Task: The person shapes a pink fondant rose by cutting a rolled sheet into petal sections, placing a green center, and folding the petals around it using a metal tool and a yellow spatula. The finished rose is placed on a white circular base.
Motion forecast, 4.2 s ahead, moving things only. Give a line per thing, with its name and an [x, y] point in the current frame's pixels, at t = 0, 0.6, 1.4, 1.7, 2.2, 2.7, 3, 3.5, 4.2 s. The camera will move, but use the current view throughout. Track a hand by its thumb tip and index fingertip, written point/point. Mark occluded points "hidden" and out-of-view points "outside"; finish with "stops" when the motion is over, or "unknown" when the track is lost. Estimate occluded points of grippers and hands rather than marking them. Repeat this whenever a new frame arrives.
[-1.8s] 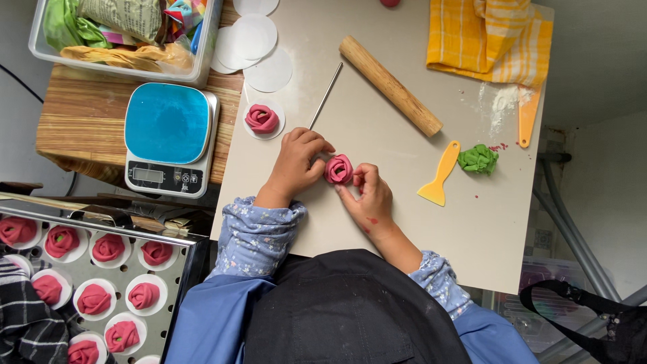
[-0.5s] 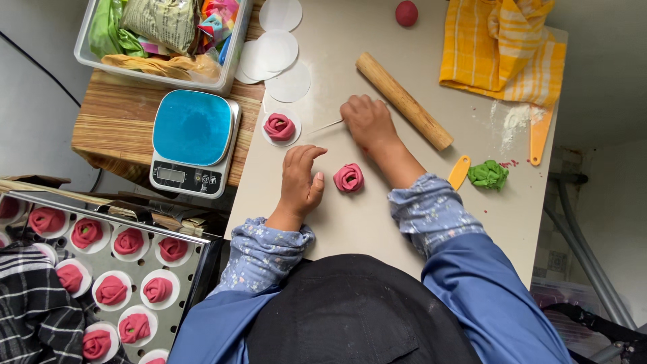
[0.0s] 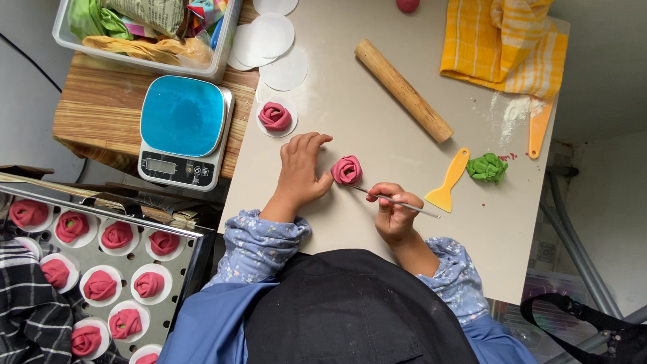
thin metal rod tool: [393, 200] [381, 210] [385, 203] [382, 203] [382, 202] [382, 203] [389, 197] [389, 193] [378, 119]
left hand: [326, 179]/[330, 140] [330, 188]/[337, 143] [336, 192]/[340, 144] [331, 190]/[339, 143] [333, 189]/[339, 141] [334, 189]/[339, 141] [335, 189]/[337, 141] [339, 191]/[341, 143] [341, 185]/[338, 161]
right hand: [383, 202]/[394, 198] [367, 203]/[372, 205] [375, 201]/[379, 200] [369, 199]/[373, 200] [369, 196]/[374, 200] [368, 197]/[372, 200] [374, 194]/[379, 194] [379, 192]/[382, 191] [371, 122]/[369, 116]

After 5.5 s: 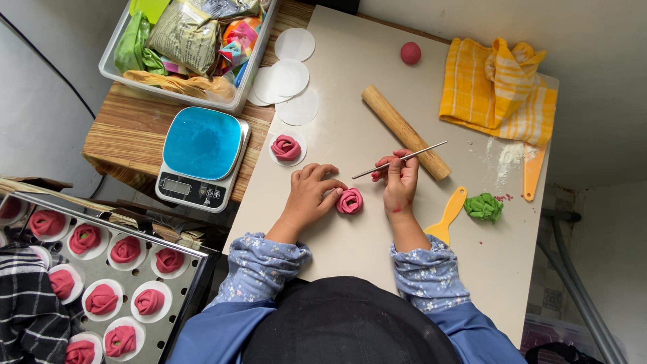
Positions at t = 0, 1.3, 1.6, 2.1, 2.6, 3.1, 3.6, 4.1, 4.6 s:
thin metal rod tool: [400, 160] [374, 157] [386, 159] stops
yellow plastic spatula: [449, 215] [449, 215] [446, 215] [443, 215] [440, 228] [412, 184] [419, 183] [416, 179] [416, 178]
left hand: [340, 191]/[342, 190] [343, 191]/[344, 183] [339, 189]/[342, 183] [340, 190]/[344, 186] [337, 188]/[343, 184] [324, 174]/[330, 171] [323, 102]/[307, 92] [268, 111]/[271, 109] [263, 108]/[268, 102]
right hand: [400, 159]/[398, 154] [374, 163]/[378, 156] [417, 187]/[427, 189] [432, 241]/[452, 215] [420, 242]/[419, 236] [396, 182]/[401, 180] [406, 179]/[408, 176] [402, 176]/[404, 174] [401, 176]/[404, 173]

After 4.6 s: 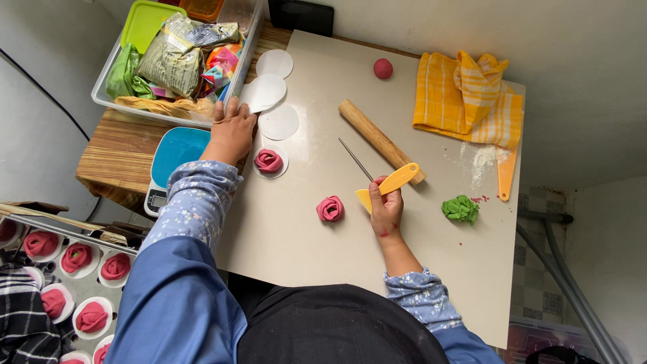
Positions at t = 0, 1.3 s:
white paper circle: [267, 92] [276, 106]
left hand: [245, 126]/[251, 121] [255, 100]/[252, 92]

